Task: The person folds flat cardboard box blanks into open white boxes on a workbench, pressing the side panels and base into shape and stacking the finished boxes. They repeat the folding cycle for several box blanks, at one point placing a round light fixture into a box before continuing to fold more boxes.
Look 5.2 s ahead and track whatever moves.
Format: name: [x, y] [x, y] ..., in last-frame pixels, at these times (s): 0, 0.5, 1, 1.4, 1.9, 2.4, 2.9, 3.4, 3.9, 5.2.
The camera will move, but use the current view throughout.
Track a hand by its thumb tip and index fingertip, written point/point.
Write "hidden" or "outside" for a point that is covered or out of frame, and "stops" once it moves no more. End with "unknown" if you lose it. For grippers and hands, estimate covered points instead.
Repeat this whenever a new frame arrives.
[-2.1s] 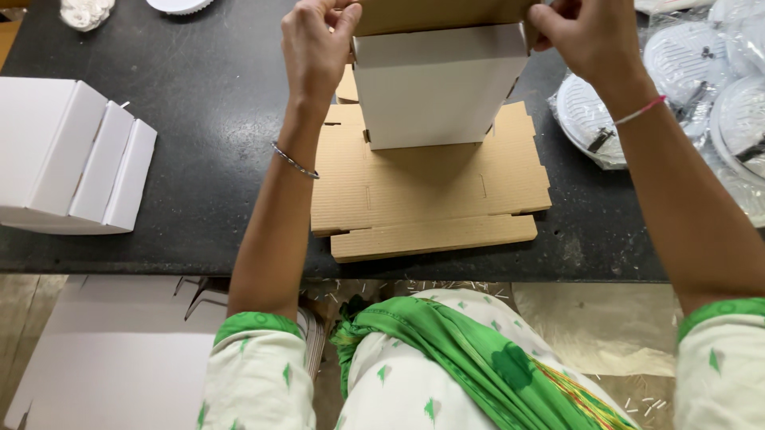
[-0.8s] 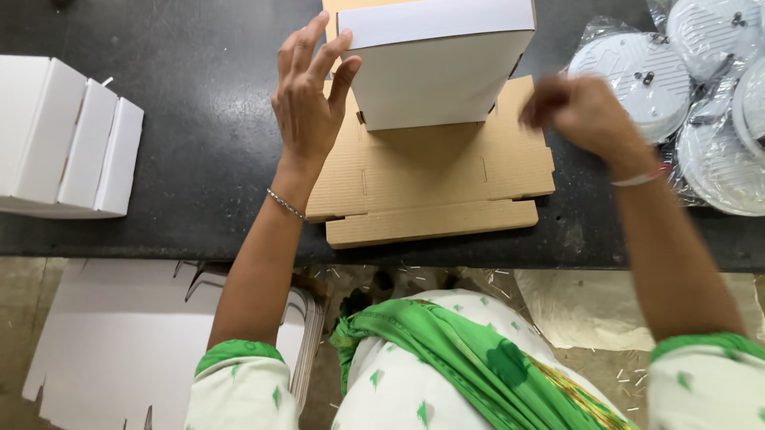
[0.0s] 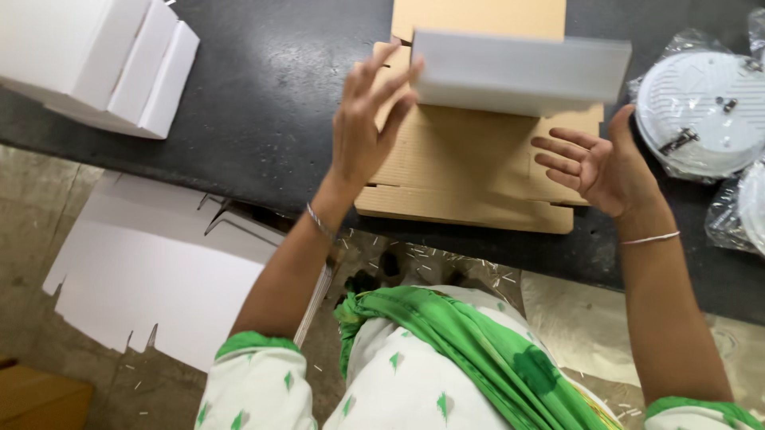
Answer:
white cardboard box: [516, 74] [497, 162] [489, 176] [413, 120] [53, 46] [60, 40] [15, 31] outside stops
foldable white and brown cardboard box: [472, 149] [472, 149] [472, 149] [472, 149] [472, 149] [472, 149] [472, 149] [472, 149] [469, 133] [464, 136]
left hand: [415, 97]/[418, 65] [387, 149]/[397, 150] [392, 145]/[401, 152] [308, 188]/[294, 176] [146, 119]/[74, 102] [126, 65]/[53, 13] [97, 80]/[21, 27] [321, 152]/[305, 129] [352, 167]/[328, 150] [470, 209]/[446, 166]
right hand: [626, 104]/[549, 127] [592, 181]/[606, 201] [589, 197]/[559, 192] [503, 149]/[479, 147] [136, 23]/[145, 29] [381, 163]/[372, 164] [436, 206]/[422, 206] [582, 195]/[599, 180] [566, 199]/[603, 182] [445, 203]/[476, 167]

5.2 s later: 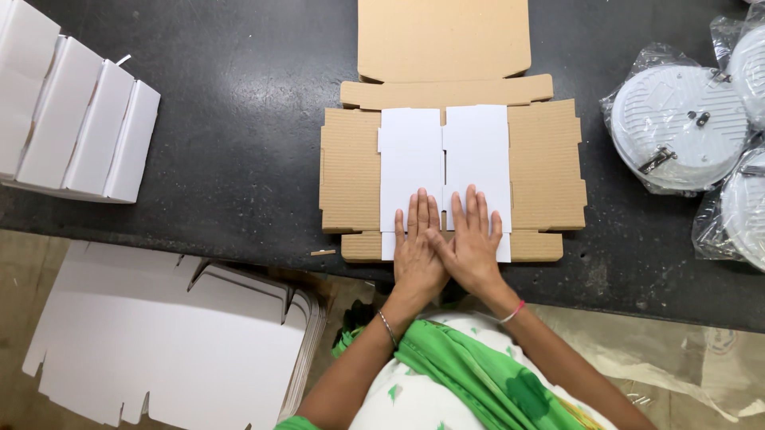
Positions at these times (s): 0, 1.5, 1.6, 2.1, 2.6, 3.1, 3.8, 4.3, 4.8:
foldable white and brown cardboard box: [443, 167] [452, 160] [453, 167] [453, 165] [449, 170] [450, 167] [464, 148] [460, 157] [472, 164]
left hand: [458, 237]/[429, 197] [415, 93]/[412, 103] [392, 78]/[398, 100] [290, 167]/[305, 163] [420, 266]/[422, 231] [404, 227]/[402, 200] [371, 60]/[395, 63] [369, 91]/[383, 97] [409, 122]/[397, 111]
right hand: [433, 232]/[459, 193] [507, 100]/[510, 100] [523, 97]/[518, 103] [626, 170]/[589, 174] [472, 279]/[477, 261] [454, 279]/[454, 247] [489, 232]/[475, 225] [481, 236]/[471, 228] [457, 250]/[427, 236]

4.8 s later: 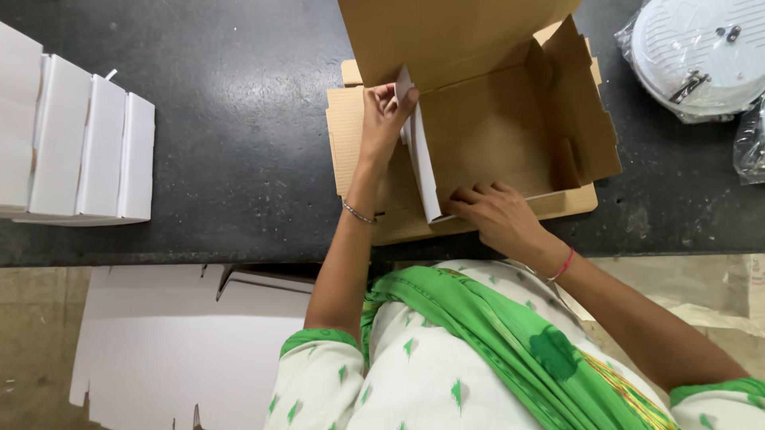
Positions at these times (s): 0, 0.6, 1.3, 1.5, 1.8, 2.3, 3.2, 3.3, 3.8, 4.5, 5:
foldable white and brown cardboard box: [488, 125] [481, 125] [517, 88] [513, 92] [515, 94] [492, 95] [456, 109] [454, 107] [451, 103] [450, 106] [480, 121]
left hand: [414, 92]/[398, 84] [410, 109]/[392, 89] [494, 175]/[477, 147] [488, 173]/[471, 163] [479, 167]/[468, 162] [474, 188]/[482, 154] [468, 203]/[462, 190] [466, 198]/[461, 193] [455, 174]/[442, 142] [488, 170]/[463, 176] [472, 194]/[472, 172]
right hand: [484, 217]/[451, 207] [445, 220]/[461, 189] [514, 189]/[517, 167] [495, 181]/[516, 169] [496, 178]/[515, 171] [640, 93]/[600, 62] [550, 162]/[527, 155] [544, 156]/[524, 155] [527, 132]/[492, 114] [491, 167]/[506, 151] [495, 107]/[478, 92]

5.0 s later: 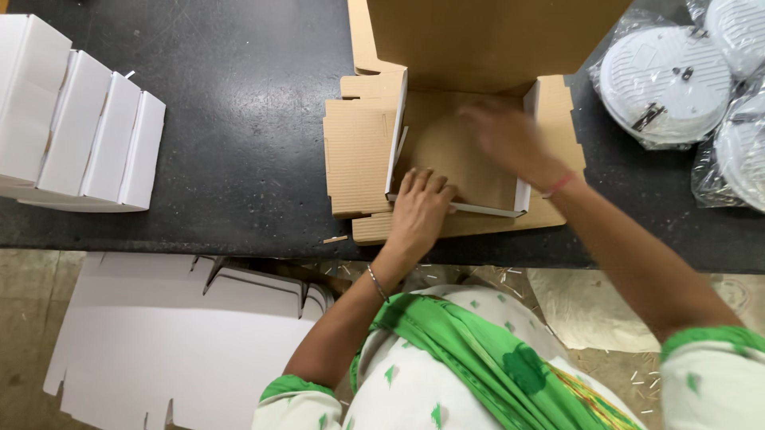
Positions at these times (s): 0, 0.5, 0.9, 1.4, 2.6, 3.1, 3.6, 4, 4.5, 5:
foldable white and brown cardboard box: [464, 137] [464, 131] [452, 122] [452, 118] [461, 117] [453, 120] [463, 124] [466, 119] [466, 151] [465, 137]
round light fixture in plastic wrap: [665, 81] [665, 81] [665, 81] [674, 79] [461, 137] [461, 137] [461, 137] [461, 137] hidden hidden
left hand: [455, 205]/[455, 184] [451, 206]/[453, 203] [457, 197]/[463, 192] [463, 188]/[464, 182] [414, 152]/[390, 132] [390, 153]/[384, 137] [372, 7]/outside [416, 40]/outside [399, 208]/[402, 170] [406, 199]/[401, 148]
right hand: [480, 126]/[464, 112] [416, 138]/[421, 134] [614, 197]/[594, 188] [616, 134]/[641, 104] [550, 147]/[553, 130] [610, 218]/[599, 217] [592, 6]/outside [553, 56]/[578, 20] [533, 216]/[527, 161] [531, 207]/[532, 155]

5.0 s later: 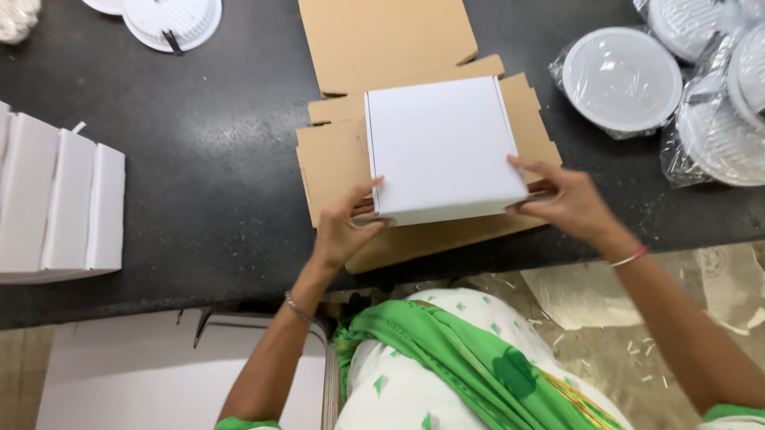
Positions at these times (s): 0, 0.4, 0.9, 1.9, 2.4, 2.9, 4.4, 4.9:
foldable white and brown cardboard box: [442, 149] [438, 50] [443, 41] [442, 54] [446, 56] [437, 57] [448, 54] hidden
left hand: [393, 220]/[380, 169] [362, 12]/outside outside [362, 51]/[359, 19] unknown
right hand: [516, 209]/[509, 159] outside outside [531, 47]/[540, 18] [536, 42]/[546, 26] [543, 47]/[551, 32] [368, 122]/[366, 130] [493, 150]/[499, 128]

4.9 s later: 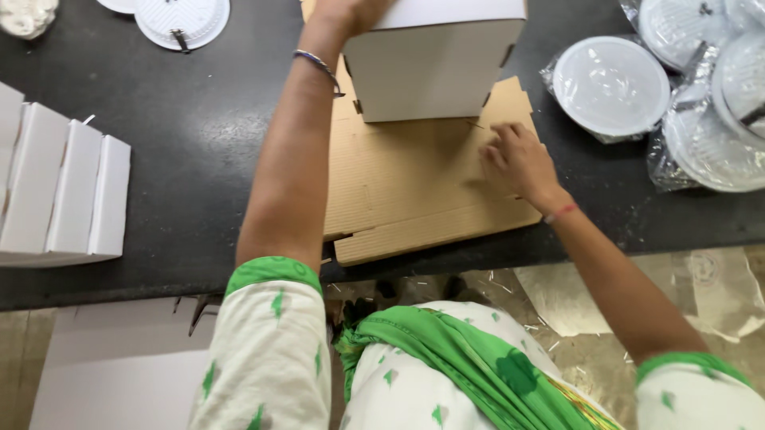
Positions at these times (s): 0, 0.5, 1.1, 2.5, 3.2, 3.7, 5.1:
foldable white and brown cardboard box: hidden hidden [435, 168] outside outside outside outside
flat brown cardboard box blank: [424, 173] [424, 173] [424, 173] [424, 173] [424, 173] [424, 173] [426, 151]
right hand: [486, 152]/[493, 130] [466, 228]/[461, 231] [499, 157]/[478, 159] [383, 204]/[366, 181] [417, 226]/[405, 220] [453, 164]/[457, 148] [554, 162]/[558, 136]

